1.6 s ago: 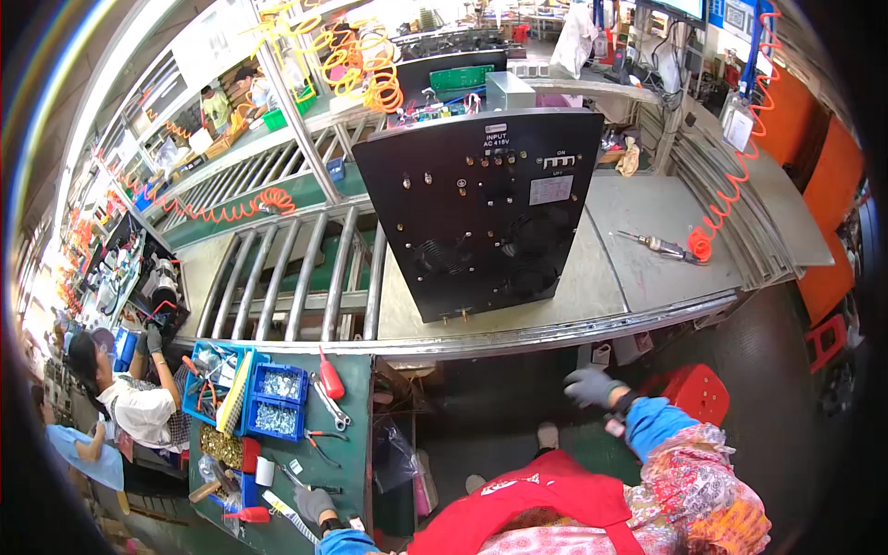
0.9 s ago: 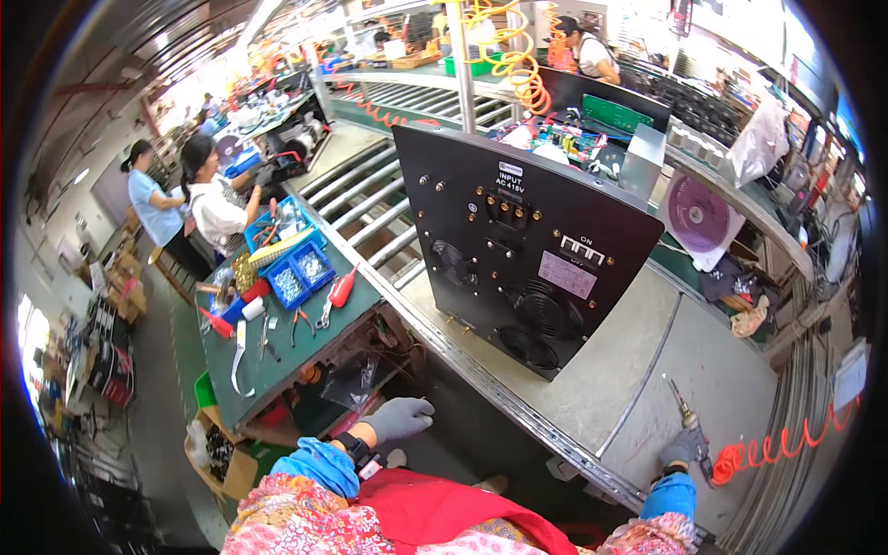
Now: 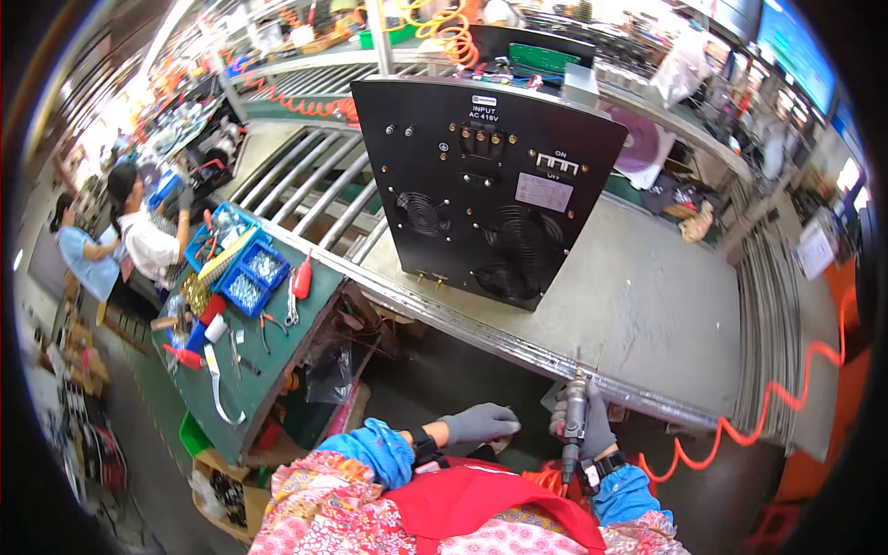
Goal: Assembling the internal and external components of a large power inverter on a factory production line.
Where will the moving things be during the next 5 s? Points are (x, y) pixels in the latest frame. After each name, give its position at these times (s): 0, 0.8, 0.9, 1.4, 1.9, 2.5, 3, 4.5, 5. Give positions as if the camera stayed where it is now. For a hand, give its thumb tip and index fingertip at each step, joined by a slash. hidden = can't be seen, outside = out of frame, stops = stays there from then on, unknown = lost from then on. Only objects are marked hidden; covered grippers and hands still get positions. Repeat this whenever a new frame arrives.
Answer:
pneumatic screwdriver with orange coiled hose: (574, 413) (345, 456) (364, 451) (388, 425) (386, 310) (384, 275) (390, 262) (385, 284) (380, 280)
left hand: (514, 428)/(514, 428) (442, 459)/(441, 469) (440, 430)/(442, 443) (472, 374)/(481, 388) (466, 244)/(484, 265) (467, 225)/(481, 252) (466, 227)/(478, 247) (453, 222)/(461, 252) (451, 226)/(470, 246)
right hand: (592, 382)/(573, 398) (485, 417)/(444, 437) (489, 409)/(456, 421) (462, 392)/(464, 383) (450, 274)/(467, 255) (471, 248)/(463, 247) (513, 233)/(461, 249) (444, 260)/(452, 246) (472, 242)/(442, 245)

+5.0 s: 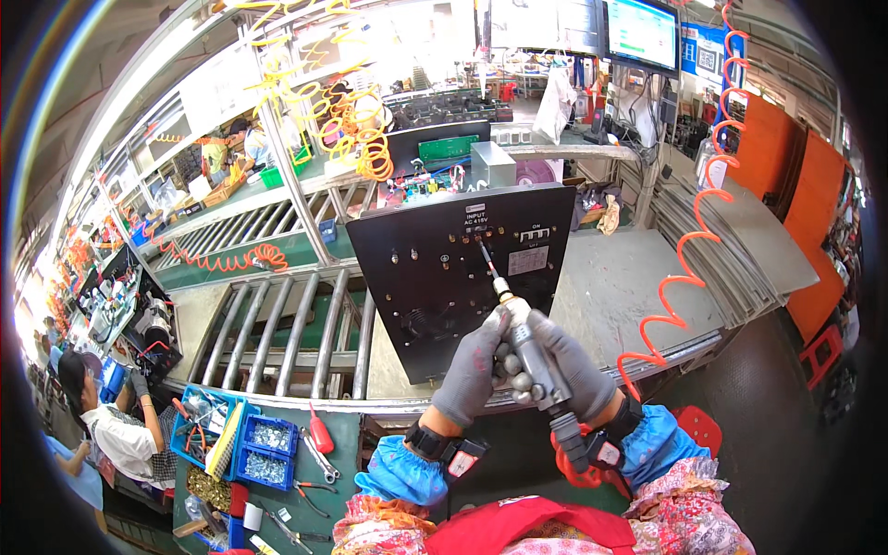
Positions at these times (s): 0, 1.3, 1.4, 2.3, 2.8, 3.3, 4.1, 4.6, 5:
pneumatic screwdriver with orange coiled hose: (534, 361) (535, 397) (534, 392) (546, 337) (546, 341) (547, 336) (537, 343) (529, 348) (516, 380)
left hand: (499, 314)/(515, 323) (429, 286)/(443, 303) (433, 291)/(449, 308) (496, 307)/(515, 330) (508, 305)/(523, 322) (512, 305)/(526, 320) (506, 304)/(516, 326) (493, 303)/(508, 328) (488, 384)/(500, 374)
right hand: (532, 315)/(502, 331) (531, 365)/(505, 376) (528, 364)/(506, 368) (555, 288)/(511, 309) (558, 289)/(524, 316) (562, 294)/(524, 313) (550, 292)/(510, 310) (528, 296)/(496, 317) (519, 361)/(496, 364)

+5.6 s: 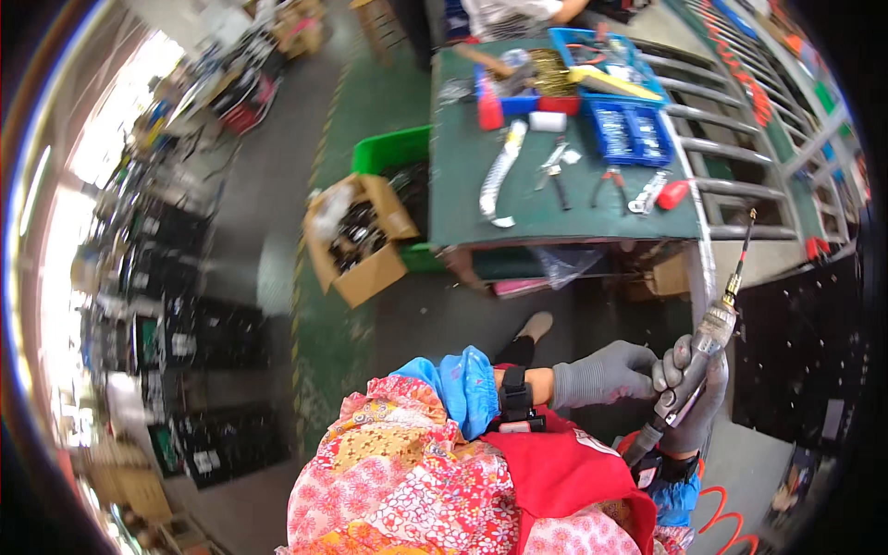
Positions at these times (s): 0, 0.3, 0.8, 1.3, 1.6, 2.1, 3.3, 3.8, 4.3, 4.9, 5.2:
pneumatic screwdriver with orange coiled hose: (698, 361) (566, 328) (438, 198) (472, 206) (480, 207) (457, 197) (424, 257) (409, 277) (418, 251) (461, 329) (471, 431)
black power cable with pink terminals: hidden hidden hidden hidden (449, 214) (412, 150) (184, 255) (191, 271) (195, 281) (344, 337) (530, 363)
left hand: (654, 392)/(653, 387) (559, 373)/(559, 356) (396, 225)/(401, 227) (448, 214)/(443, 219) (455, 201)/(454, 217) (410, 155)/(412, 162) (177, 263)/(183, 278) unknown
right hand: (727, 350)/(695, 351) (586, 311)/(558, 318) (432, 194)/(444, 199) (456, 207)/(476, 214) (461, 210)/(478, 221) (453, 190)/(461, 198) (430, 228)/(421, 234) (405, 254)/(406, 254) (428, 227)/(417, 231) (436, 350)/(458, 279) (431, 466)/(473, 391)

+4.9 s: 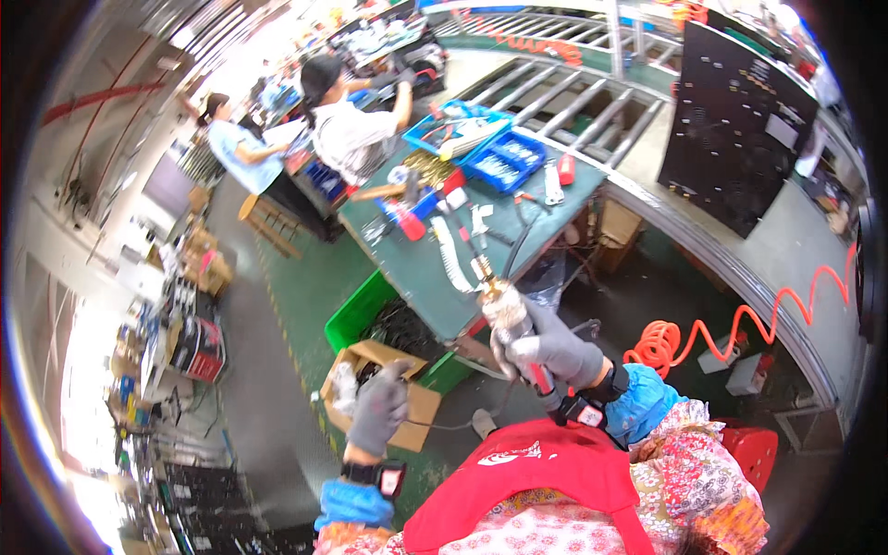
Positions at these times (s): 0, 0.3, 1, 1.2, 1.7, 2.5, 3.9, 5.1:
pneumatic screwdriver with orange coiled hose: (515, 333) (582, 386) (738, 257) (764, 231) (763, 219) (775, 185) (764, 136) (755, 242)
black power cable with pink terminals: (441, 426) (571, 316) (735, 195) (731, 176) (720, 163) (741, 155) (733, 152) (733, 149)
left hand: (381, 373)/(407, 375) (591, 236)/(608, 261) (729, 111)/(738, 138) (751, 131)/(747, 155) (741, 135)/(740, 149) (752, 115)/(753, 131) (751, 111)/(757, 126) (723, 152)/(731, 160)
right hand: (512, 353)/(486, 312) (582, 432)/(558, 366) (729, 275)/(726, 244) (756, 233)/(755, 218) (759, 216)/(754, 213) (776, 180)/(763, 183) (770, 110)/(749, 117) (750, 236)/(745, 236)

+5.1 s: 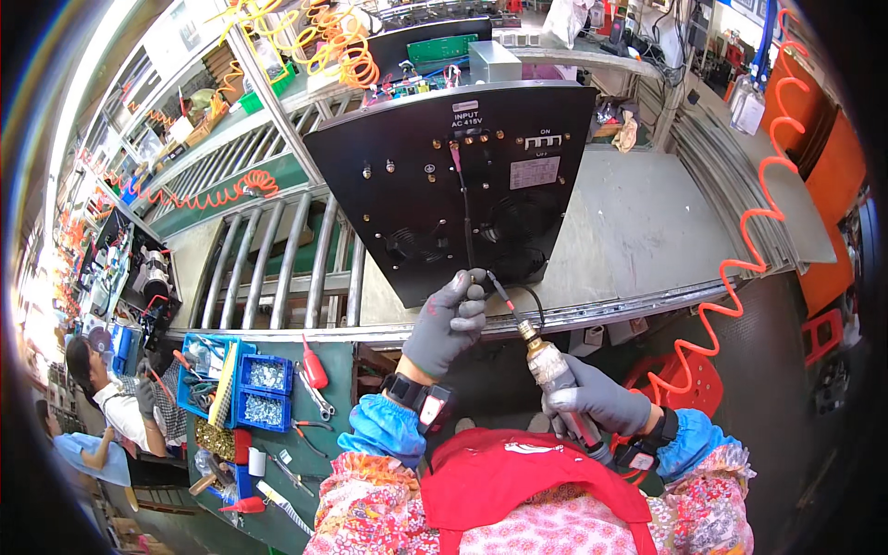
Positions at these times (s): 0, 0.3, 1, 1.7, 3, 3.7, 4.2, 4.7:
pneumatic screwdriver with orange coiled hose: (559, 388) (560, 387) (576, 382) (641, 375) (575, 323) (565, 296) (557, 284) (551, 284)
black power cable with pink terminals: (470, 257) (471, 255) (473, 253) (470, 289) (502, 284) (490, 275) (493, 256) (491, 257)
left hand: (459, 275)/(475, 274) (471, 270)/(487, 270) (493, 262)/(506, 257) (548, 293)/(548, 283) (479, 207)/(498, 216) (501, 193)/(519, 204) (492, 175)/(511, 191) (489, 172)/(505, 188)
right hand: (549, 403)/(541, 377) (550, 404)/(543, 378) (581, 374)/(551, 375) (649, 370)/(625, 357) (576, 331)/(550, 312) (561, 297)/(546, 289) (547, 275)/(536, 273) (560, 234)/(530, 269)

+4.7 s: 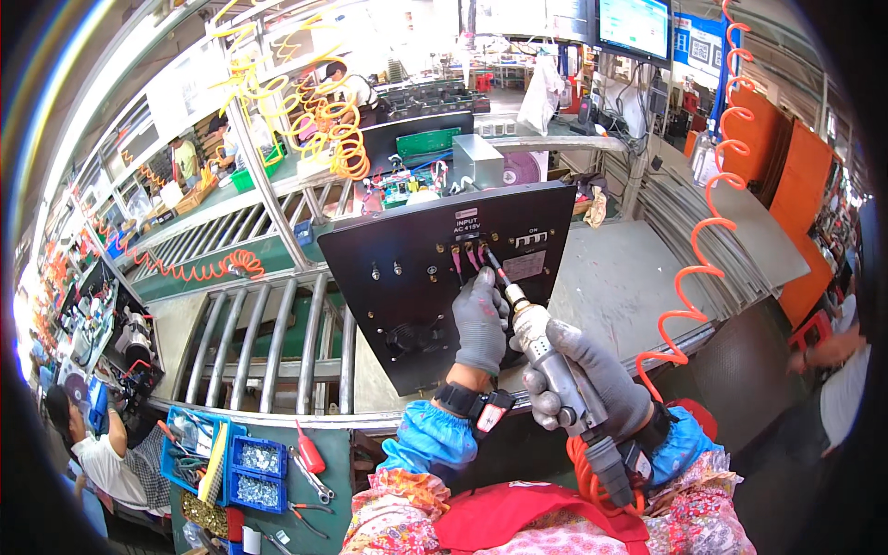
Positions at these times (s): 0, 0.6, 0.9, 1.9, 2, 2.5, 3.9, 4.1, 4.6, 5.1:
pneumatic screwdriver with orange coiled hose: (552, 366) (545, 372) (561, 399) (569, 441) (574, 441) (593, 393) (544, 370) (536, 373) (527, 370) (581, 393)
black power cable with pink terminals: (491, 347) (489, 368) (490, 381) (477, 316) (477, 316) (492, 369) (485, 360) (482, 360) (483, 356) (482, 367)
left hand: (484, 269)/(499, 283) (486, 270)/(500, 288) (490, 339)/(497, 342) (475, 329)/(481, 344) (483, 339)/(480, 349) (480, 285)/(477, 281) (477, 272)/(478, 275) (477, 271)/(478, 274) (478, 270)/(478, 270) (481, 294)/(481, 287)
right hand: (557, 324)/(532, 356) (540, 330)/(518, 356) (563, 389)/(540, 400) (560, 447)/(547, 442) (567, 447)/(554, 446) (597, 396)/(570, 395) (545, 332)/(520, 362) (531, 335)/(505, 361) (526, 332)/(501, 356) (579, 391)/(566, 378)

